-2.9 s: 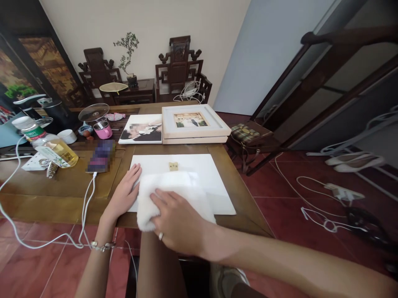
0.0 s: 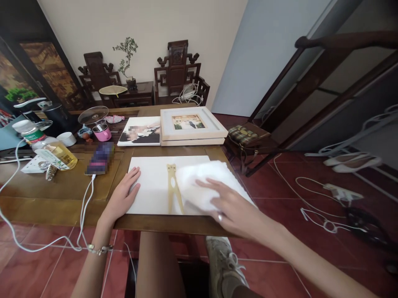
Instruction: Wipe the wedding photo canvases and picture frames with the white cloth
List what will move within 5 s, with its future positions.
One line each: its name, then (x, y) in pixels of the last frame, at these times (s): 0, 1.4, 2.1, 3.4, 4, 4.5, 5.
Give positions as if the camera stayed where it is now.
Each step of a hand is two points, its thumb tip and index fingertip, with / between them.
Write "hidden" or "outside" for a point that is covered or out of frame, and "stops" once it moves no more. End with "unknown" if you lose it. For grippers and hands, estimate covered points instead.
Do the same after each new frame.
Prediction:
white cloth: (211, 187) (184, 165) (175, 177) (169, 200) (168, 169) (175, 204) (152, 158)
left hand: (141, 185)/(143, 171) (141, 184)/(142, 170) (140, 184)/(144, 171) (138, 183)/(144, 171) (129, 178)/(135, 164) (136, 180)/(138, 166) unknown
right hand: (208, 206)/(210, 213) (172, 182)/(169, 182) (164, 205)/(162, 202) (147, 226)/(150, 215) (148, 188)/(148, 183) (156, 231)/(156, 226) (138, 166)/(144, 169)

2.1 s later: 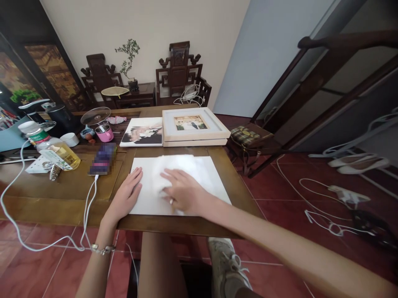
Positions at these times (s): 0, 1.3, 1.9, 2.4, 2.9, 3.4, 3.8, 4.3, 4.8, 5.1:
white cloth: (178, 177) (172, 201) (170, 170) (178, 205) (155, 159) (213, 160) (205, 161) (216, 191) (212, 175) (227, 215)
left hand: (143, 184)/(146, 171) (141, 184)/(146, 171) (132, 178)/(138, 164) (139, 181)/(141, 167) unknown
right hand: (166, 205)/(165, 202) (150, 226)/(153, 215) (151, 189)/(151, 184) (159, 231)/(159, 226) (141, 166)/(147, 169) (209, 168)/(209, 175) (195, 175)/(194, 179) (215, 216)/(216, 225) (211, 196)/(206, 201) (238, 249)/(225, 257)

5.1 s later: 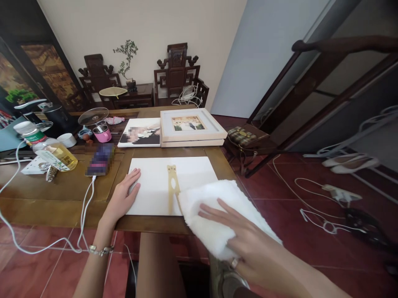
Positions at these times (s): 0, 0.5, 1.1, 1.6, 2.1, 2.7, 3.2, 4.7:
white cloth: (224, 215) (199, 161) (206, 187) (197, 201) (179, 163) (172, 188) (170, 198) (153, 158)
right hand: (234, 249)/(222, 257) (195, 175)/(191, 177) (213, 208)/(205, 210) (182, 233)/(181, 226) (171, 185)/(167, 181) (162, 214)/(159, 209) (154, 228)/(153, 218) (147, 168)/(144, 171)

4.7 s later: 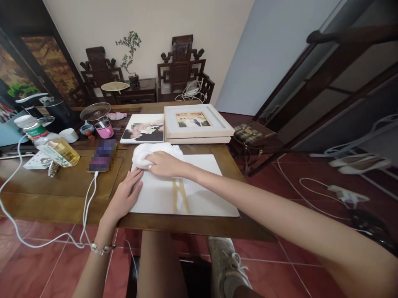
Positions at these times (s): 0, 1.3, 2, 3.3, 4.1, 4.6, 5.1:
white cloth: (157, 155) (224, 205) (218, 183) (222, 200) (228, 218) (204, 160) (213, 196)
right hand: (151, 166)/(148, 168) (225, 235)/(220, 242) (215, 209)/(211, 215) (229, 228)/(224, 239) (238, 253)/(229, 261) (191, 172)/(186, 173) (213, 230)/(214, 241)

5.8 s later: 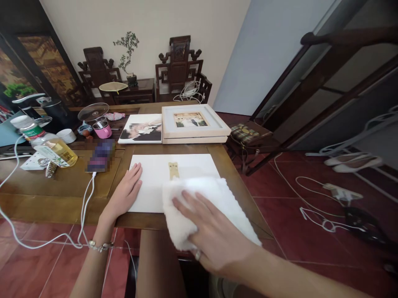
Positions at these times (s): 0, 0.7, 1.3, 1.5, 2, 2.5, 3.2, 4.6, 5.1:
white cloth: (205, 210) (184, 182) (174, 160) (172, 177) (166, 172) (162, 202) (152, 155) (218, 202) (209, 169)
left hand: (142, 181)/(146, 167) (142, 181)/(146, 167) (142, 181)/(145, 168) (141, 181)/(145, 168) (141, 181)/(145, 168) (131, 177)/(135, 161) (141, 182)/(144, 168) stops
right hand: (189, 248)/(184, 241) (169, 211)/(166, 202) (160, 179)/(159, 175) (159, 202)/(157, 197) (156, 193)/(153, 188) (150, 236)/(146, 229) (137, 163)/(143, 165) (223, 231)/(222, 242) (199, 188)/(203, 196)

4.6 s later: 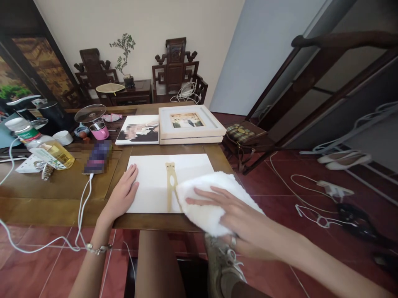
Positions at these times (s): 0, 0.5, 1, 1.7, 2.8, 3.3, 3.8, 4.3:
white cloth: (214, 201) (205, 169) (209, 186) (227, 224) (186, 192) (181, 188) (170, 165) (174, 219)
right hand: (219, 230)/(219, 241) (195, 188)/(199, 195) (202, 207)/(206, 216) (229, 258)/(228, 270) (179, 217)/(174, 220) (165, 216)/(163, 215) (154, 181)/(151, 179) (149, 259)/(149, 246)

